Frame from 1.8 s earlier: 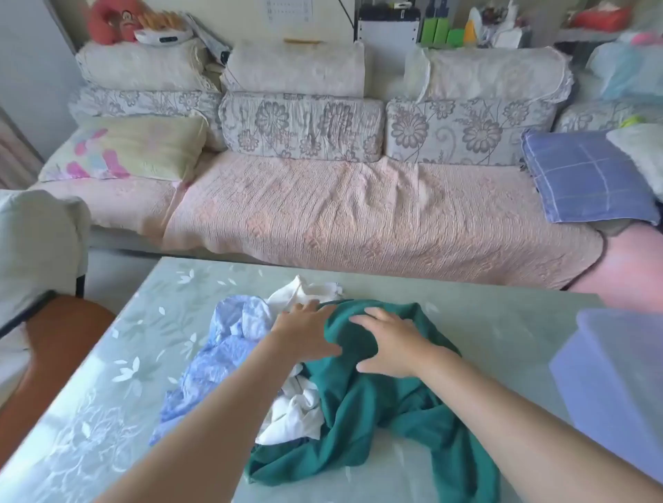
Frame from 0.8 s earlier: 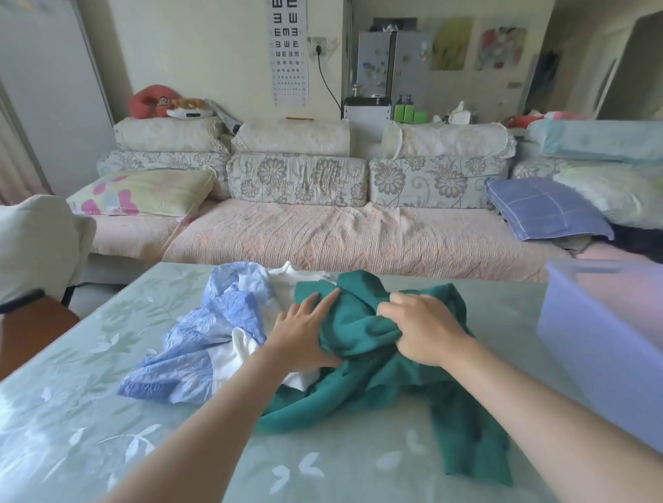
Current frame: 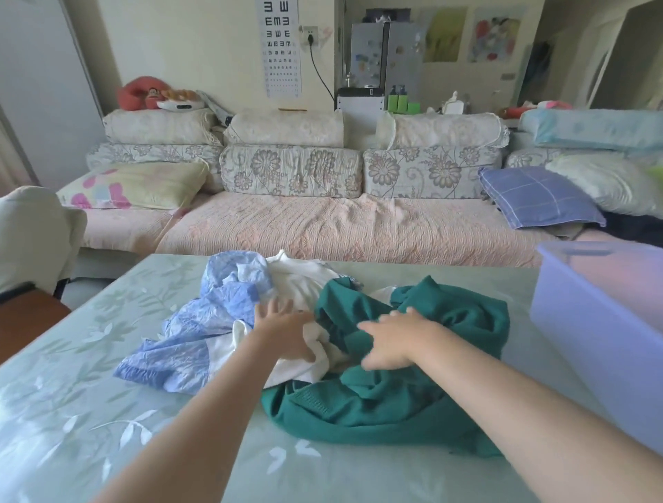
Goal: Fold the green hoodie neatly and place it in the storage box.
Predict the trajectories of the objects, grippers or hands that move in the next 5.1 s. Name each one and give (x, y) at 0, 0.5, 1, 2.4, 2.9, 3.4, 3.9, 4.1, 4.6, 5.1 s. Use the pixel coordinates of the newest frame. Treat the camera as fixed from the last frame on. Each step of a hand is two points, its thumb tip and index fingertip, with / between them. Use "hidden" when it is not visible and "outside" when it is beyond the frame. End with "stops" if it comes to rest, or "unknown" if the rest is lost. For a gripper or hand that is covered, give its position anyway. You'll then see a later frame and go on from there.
green zip hoodie: (404, 373) (394, 358) (402, 368) (262, 359) (262, 359) (262, 359) (262, 359) (383, 377) (401, 379) (403, 379)
blue and white shirt: (228, 322) (230, 328) (213, 336) (134, 303) stops
white garment with blue patterned trim: (383, 295) (383, 295) (383, 295) (277, 294) (212, 281) (229, 281) (211, 290) stops
left hand: (315, 355)/(319, 312) (284, 342)/(280, 321) (302, 319)/(291, 279) (232, 303)/(236, 269) (183, 276)/(169, 248) (183, 293)/(195, 280) (287, 296)/(297, 283) (344, 331)/(353, 317) (354, 340)/(368, 299) (335, 285)/(334, 287)
right hand: (374, 361)/(360, 324) (353, 317)/(331, 306) (342, 317)/(344, 300) (278, 311)/(286, 282) (171, 249)/(171, 244) (192, 295)/(186, 293) (319, 301)/(305, 297) (382, 321)/(367, 311) (418, 352)/(429, 328) (444, 334)/(415, 347)

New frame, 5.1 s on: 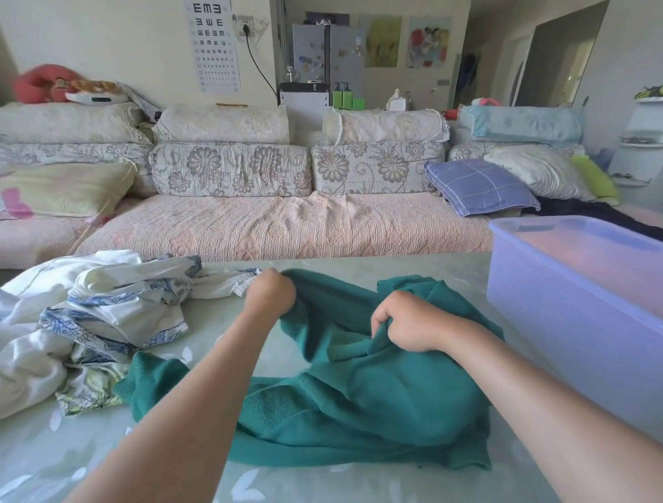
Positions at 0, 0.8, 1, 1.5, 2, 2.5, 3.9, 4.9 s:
green zip hoodie: (363, 384) (360, 355) (357, 365) (358, 382) (380, 378) (377, 401) (378, 354) (344, 381)
left hand: (278, 282)/(278, 285) (299, 213)/(292, 194) (328, 280)/(313, 246) (334, 352)/(356, 344) (285, 306)/(300, 297) (344, 402)/(351, 328) (282, 237)/(279, 232) (288, 308)/(256, 287)
right hand: (405, 324)/(373, 344) (373, 231)/(372, 233) (358, 281)/(365, 240) (384, 381)/(361, 347) (509, 343)/(509, 352) (455, 451)/(414, 364) (444, 276)/(432, 266) (332, 315)/(320, 322)

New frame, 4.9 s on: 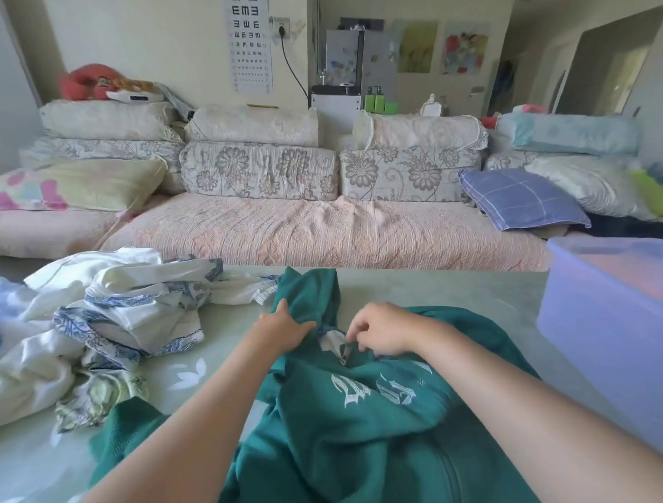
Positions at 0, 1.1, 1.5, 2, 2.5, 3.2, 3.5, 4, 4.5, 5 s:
green zip hoodie: (373, 415) (381, 392) (384, 391) (368, 393) (346, 381) (356, 398) (347, 400) (333, 396) (346, 385) (346, 378)
left hand: (313, 324)/(280, 298) (284, 267)/(280, 242) (305, 328)/(295, 304) (315, 296)/(315, 304) (313, 324)/(322, 328) (296, 303)/(281, 300) (229, 325)/(215, 331) (226, 310)/(243, 285) (294, 286)/(277, 284) (285, 289)/(281, 283)
right hand: (362, 338)/(348, 344) (429, 276)/(435, 273) (376, 319)/(362, 300) (346, 321)/(316, 278) (337, 251)/(325, 243) (308, 304)/(308, 300) (308, 285)/(298, 281) (278, 304)/(262, 279) (347, 284)/(331, 289) (359, 295)/(360, 297)

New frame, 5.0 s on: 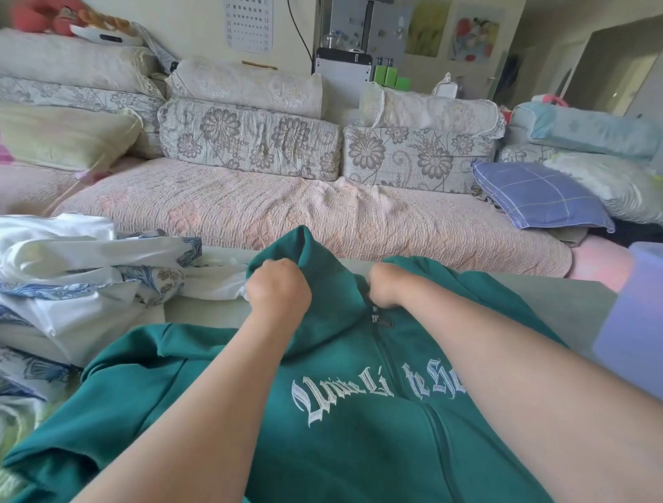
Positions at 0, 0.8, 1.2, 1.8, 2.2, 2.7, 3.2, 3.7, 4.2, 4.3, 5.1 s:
green zip hoodie: (357, 404) (377, 393) (377, 393) (405, 433) (407, 439) (403, 427) (388, 431) (388, 431) (391, 400) (394, 387) (345, 461)
left hand: (284, 285)/(278, 275) (353, 323)/(341, 292) (324, 335)/(324, 305) (148, 458)/(134, 378) (128, 493)/(123, 426) (47, 390)/(87, 313) (176, 437)/(208, 387) outside outside outside outside
right hand: (376, 296)/(377, 298) (357, 294)/(364, 272) (353, 344)/(346, 314) outside/(200, 421) outside/(207, 420) (211, 486)/(174, 421) outside/(297, 437) outside outside outside outside

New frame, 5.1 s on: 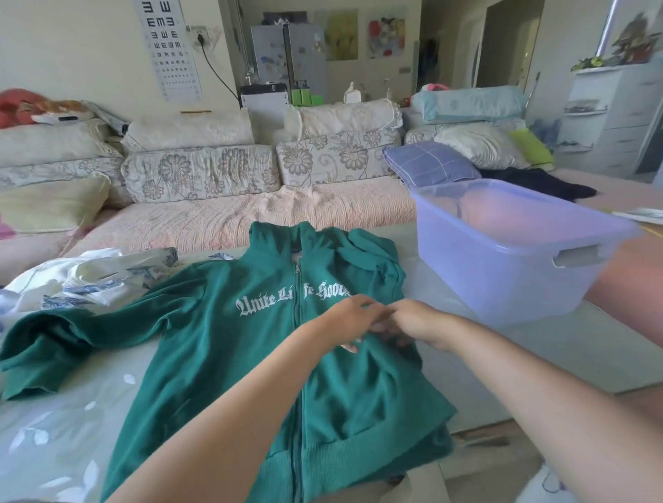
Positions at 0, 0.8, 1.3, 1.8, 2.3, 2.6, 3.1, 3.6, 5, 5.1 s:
green zip hoodie: (290, 353) (288, 349) (296, 342) (303, 343) (306, 332) (310, 325) (311, 322) (306, 311) (296, 339) (294, 337)
left hand: (381, 309)/(378, 308) (370, 326)/(375, 307) (415, 363)/(415, 337) (367, 294)/(366, 276) (309, 260)/(315, 252) (303, 259)/(300, 250) (273, 226)/(260, 237) (253, 248)/(259, 242) (266, 295)/(264, 297) (261, 288)/(269, 278)
right hand: (383, 326)/(370, 329) (389, 346)/(404, 354) (459, 363)/(462, 353) (406, 288)/(405, 291) (349, 264)/(330, 246) (375, 239)/(374, 236) (315, 241)/(322, 235) (339, 248)/(327, 245) (297, 291)/(305, 282) (292, 290)/(295, 281)

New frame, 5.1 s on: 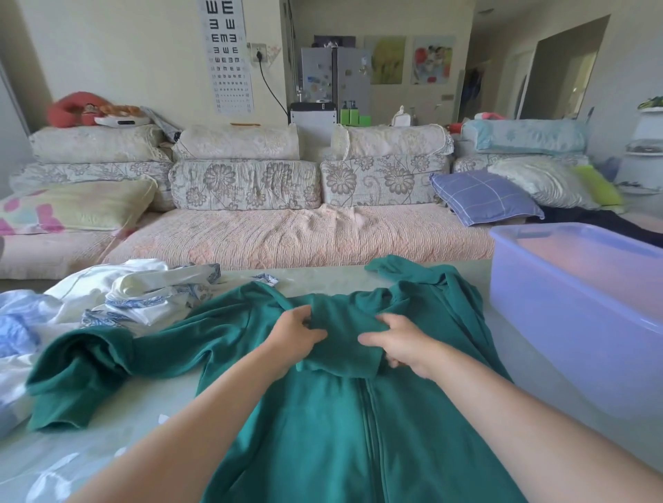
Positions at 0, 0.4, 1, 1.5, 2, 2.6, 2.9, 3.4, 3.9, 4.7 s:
green zip hoodie: (347, 389) (356, 404) (355, 408) (357, 410) (353, 405) (352, 393) (355, 381) (357, 369) (348, 369) (348, 369)
left hand: (323, 332)/(332, 320) (293, 397)/(312, 413) (335, 327)/(361, 312) (337, 353)/(318, 382) (319, 362)/(326, 332) (293, 352)/(317, 357) (287, 315)/(291, 304) (290, 278)/(287, 270) (357, 327)/(347, 304) (364, 315)/(366, 302)
right hand: (359, 338)/(362, 327) (419, 381)/(404, 390) (384, 311)/(363, 310) (386, 376)/(402, 405) (411, 362)/(390, 335) (414, 345)/(388, 347) (409, 315)/(397, 290) (394, 271)/(391, 257) (351, 309)/(358, 296) (401, 299)/(391, 290)

